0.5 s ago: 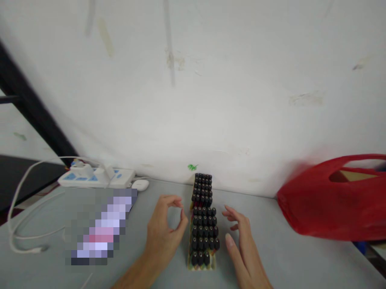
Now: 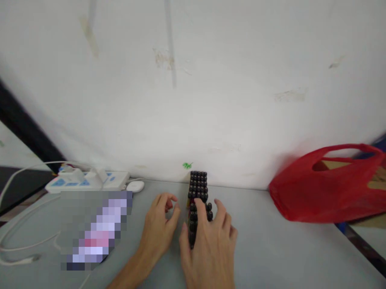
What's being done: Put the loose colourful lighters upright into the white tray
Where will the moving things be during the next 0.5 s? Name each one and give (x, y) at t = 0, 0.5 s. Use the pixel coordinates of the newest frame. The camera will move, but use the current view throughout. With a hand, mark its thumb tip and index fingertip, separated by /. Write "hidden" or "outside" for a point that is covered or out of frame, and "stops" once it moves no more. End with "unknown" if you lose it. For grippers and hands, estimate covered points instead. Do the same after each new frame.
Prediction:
tray of black-topped lighters: (197, 225) (202, 212)
right hand: (195, 224)/(197, 199) (195, 214)/(196, 206)

